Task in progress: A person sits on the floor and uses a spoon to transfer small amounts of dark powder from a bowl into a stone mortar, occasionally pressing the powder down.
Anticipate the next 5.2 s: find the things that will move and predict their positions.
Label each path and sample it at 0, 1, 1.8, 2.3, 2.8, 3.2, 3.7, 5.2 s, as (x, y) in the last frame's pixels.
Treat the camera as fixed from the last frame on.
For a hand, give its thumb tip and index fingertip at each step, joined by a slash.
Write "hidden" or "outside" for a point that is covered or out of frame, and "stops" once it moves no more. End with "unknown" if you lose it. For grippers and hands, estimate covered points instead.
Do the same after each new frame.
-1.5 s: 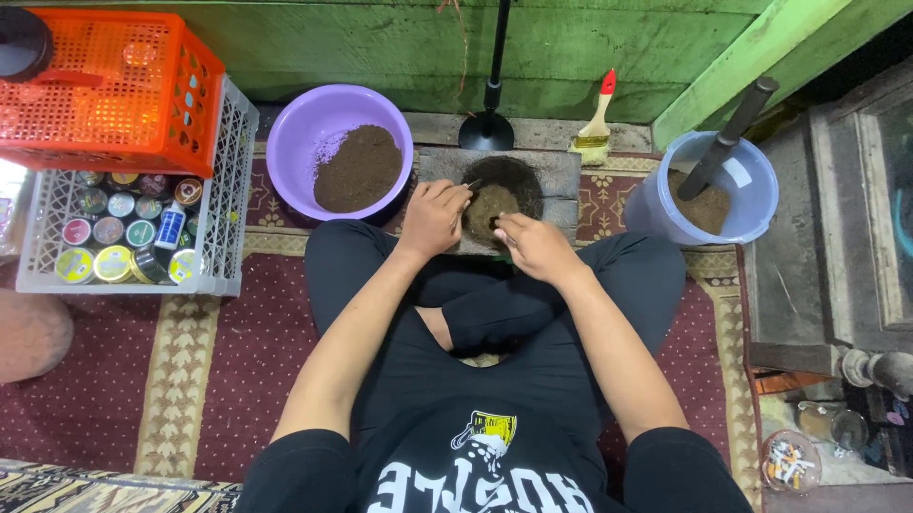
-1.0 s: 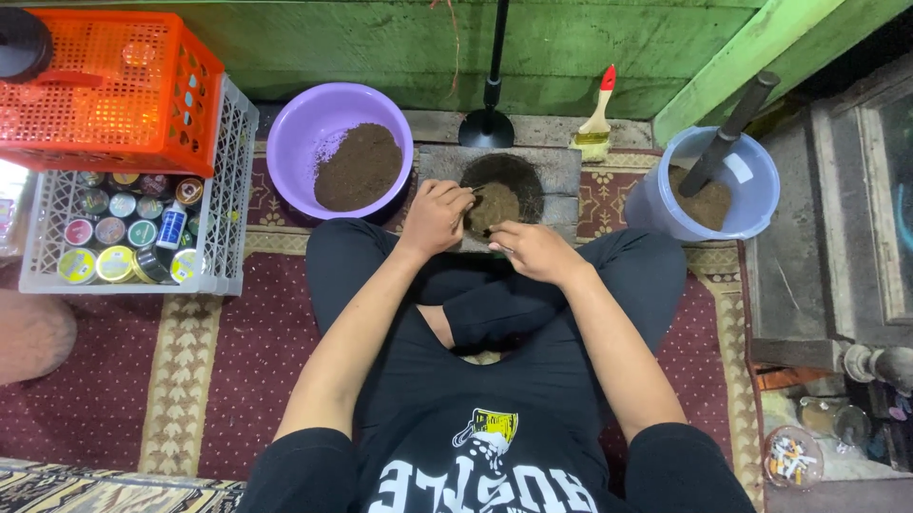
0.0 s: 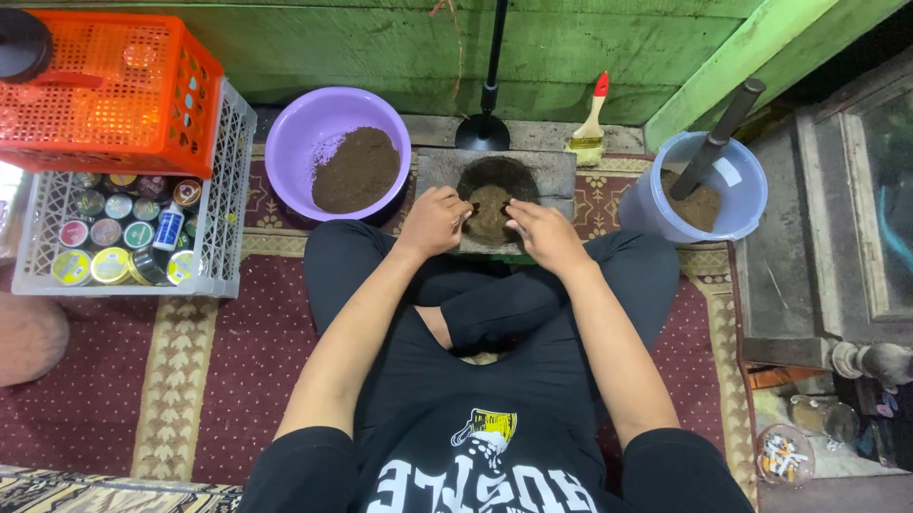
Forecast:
dark metal spoon: (471, 209) (468, 208) (468, 207) (467, 206) (467, 206) (467, 204) (469, 200) (474, 186)
shiny silver spoon: (506, 212) (492, 242) (496, 223) (495, 241) (495, 232) (501, 218) (494, 226) (495, 246)
right hand: (511, 223)/(507, 212) (498, 245)/(498, 241) (505, 234)/(495, 223) (508, 245)/(501, 240) (505, 237)/(498, 228) (511, 230)/(501, 215) (502, 236)/(492, 220) (482, 242)/(475, 241)

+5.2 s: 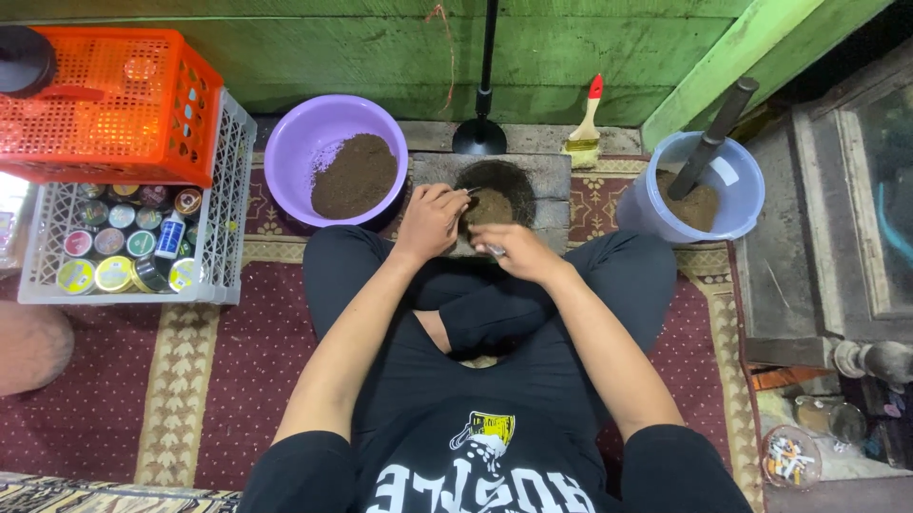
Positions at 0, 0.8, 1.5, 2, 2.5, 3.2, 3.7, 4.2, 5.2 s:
dark metal spoon: (471, 191) (471, 194) (475, 195) (477, 201) (479, 208) (470, 227) (467, 225) (464, 213) (468, 213)
shiny silver spoon: (492, 249) (492, 233) (488, 222) (499, 227) (504, 205) (520, 220) (516, 225) stops
left hand: (465, 206)/(467, 202) (462, 208)/(467, 203) (464, 208)/(471, 204) (465, 207)/(473, 199) (469, 213)/(476, 204) (470, 224)/(472, 222) (469, 224)/(470, 221) (462, 214)/(465, 213) (462, 214)/(466, 212)
right hand: (479, 246)/(473, 245) (496, 235)/(485, 226) (497, 233)/(485, 222) (507, 233)/(497, 228) (508, 219)/(502, 205) (523, 213)/(521, 212) (521, 222)/(520, 219) (524, 226)/(527, 221) (525, 224)/(527, 224)

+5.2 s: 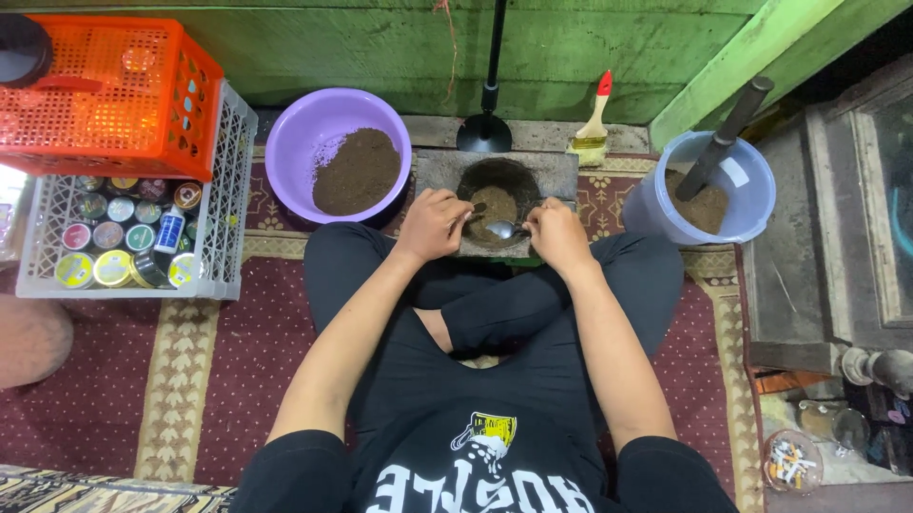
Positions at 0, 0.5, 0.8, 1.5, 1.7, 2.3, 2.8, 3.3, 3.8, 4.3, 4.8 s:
dark metal spoon: (472, 212) (473, 214) (472, 213) (469, 211) (468, 207) (464, 197) (455, 176) (442, 156) (295, 160) (309, 161) (434, 161)
shiny silver spoon: (518, 229) (514, 229) (513, 230) (506, 232) (505, 232) (511, 221) (527, 201) (523, 186) (399, 135) (425, 105) (530, 181)
left hand: (466, 214)/(470, 212) (467, 212)/(470, 211) (467, 213)/(470, 211) (466, 211)/(469, 209) (464, 208)/(470, 204) (459, 200)/(463, 197) (450, 172)/(459, 169) (436, 148)/(444, 146) (287, 166)/(297, 159) (302, 163)/(306, 152) (429, 156)/(437, 155)
right hand: (530, 224)/(532, 224) (527, 226)/(530, 224) (524, 226)/(533, 223) (517, 231)/(527, 225) (517, 230)/(527, 227) (524, 222)/(538, 226) (540, 202)/(556, 208) (531, 186)/(548, 193) (414, 135)/(420, 138) (461, 127)/(446, 110) (549, 186)/(547, 186)

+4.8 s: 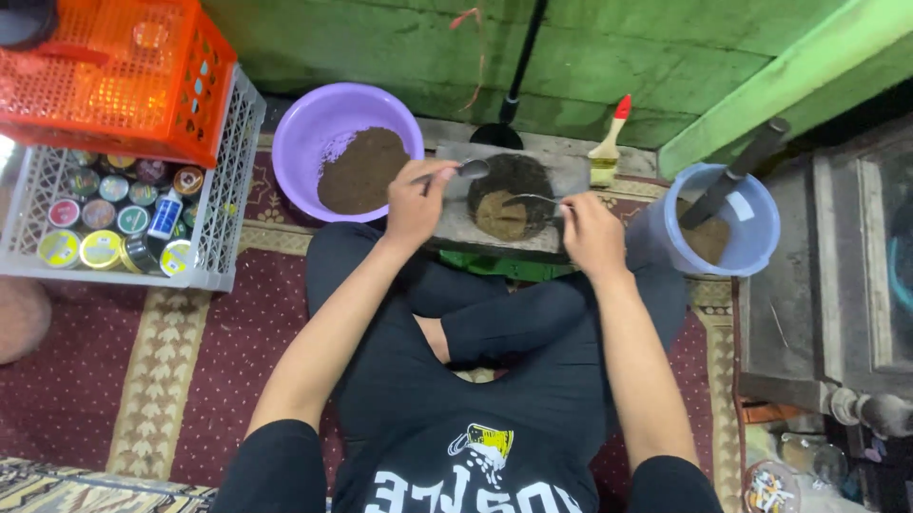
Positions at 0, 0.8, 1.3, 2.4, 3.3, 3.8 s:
dark metal spoon: (454, 172) hidden hidden (481, 212) (492, 212) (493, 214)
shiny silver spoon: (545, 200) (541, 225) (532, 223) (517, 238) (517, 219) (520, 221)
left hand: (449, 167)/(457, 166) (481, 201)/(479, 199) (480, 206)/(480, 204) (482, 214)/(481, 211) (489, 222)/(489, 213) (489, 223)/(492, 216)
right hand: (564, 206)/(562, 206) (540, 224)/(542, 219) (540, 229)/(529, 216) (529, 249)/(513, 235) (528, 239)/(516, 225) (527, 240)/(519, 223)

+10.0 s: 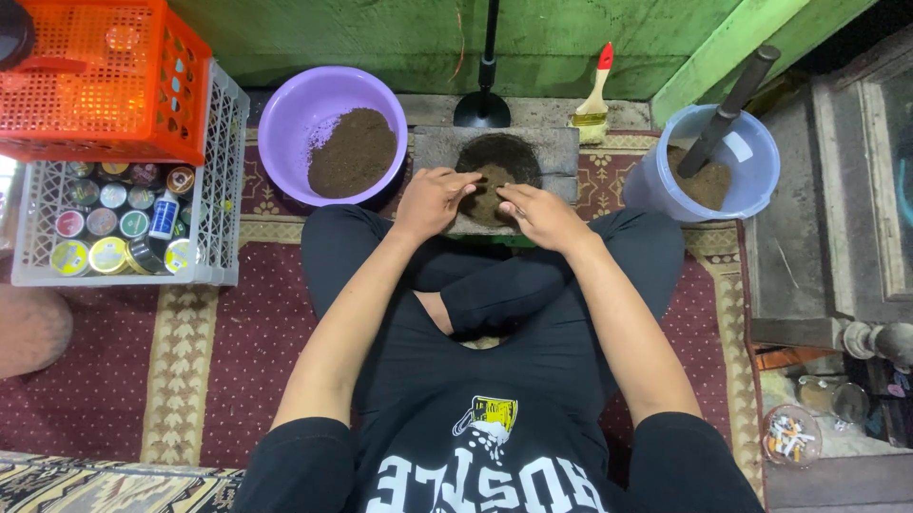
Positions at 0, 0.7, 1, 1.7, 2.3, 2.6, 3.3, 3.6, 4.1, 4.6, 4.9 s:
dark metal spoon: (479, 181) (476, 182) (476, 181) (474, 178) (470, 173) (468, 173) (463, 162) stops
shiny silver spoon: (504, 198) (504, 201) (509, 197) (525, 178) (517, 185) (518, 171) (500, 189) (499, 179) (497, 183) (499, 184) (513, 202)
left hand: (472, 186)/(480, 178) (472, 187)/(476, 181) (471, 188)/(476, 182) (471, 184)/(470, 179) (469, 179)/(469, 176) (468, 178)/(467, 176) stops
right hand: (503, 204)/(498, 191) (504, 213)/(497, 202) (507, 204)/(497, 184) (538, 199)/(541, 180) (530, 210)/(527, 192) (529, 193)/(530, 177) (528, 209)/(514, 195) (526, 205)/(510, 181) (528, 206)/(509, 185) (529, 206)/(509, 185) (551, 211)/(523, 196)

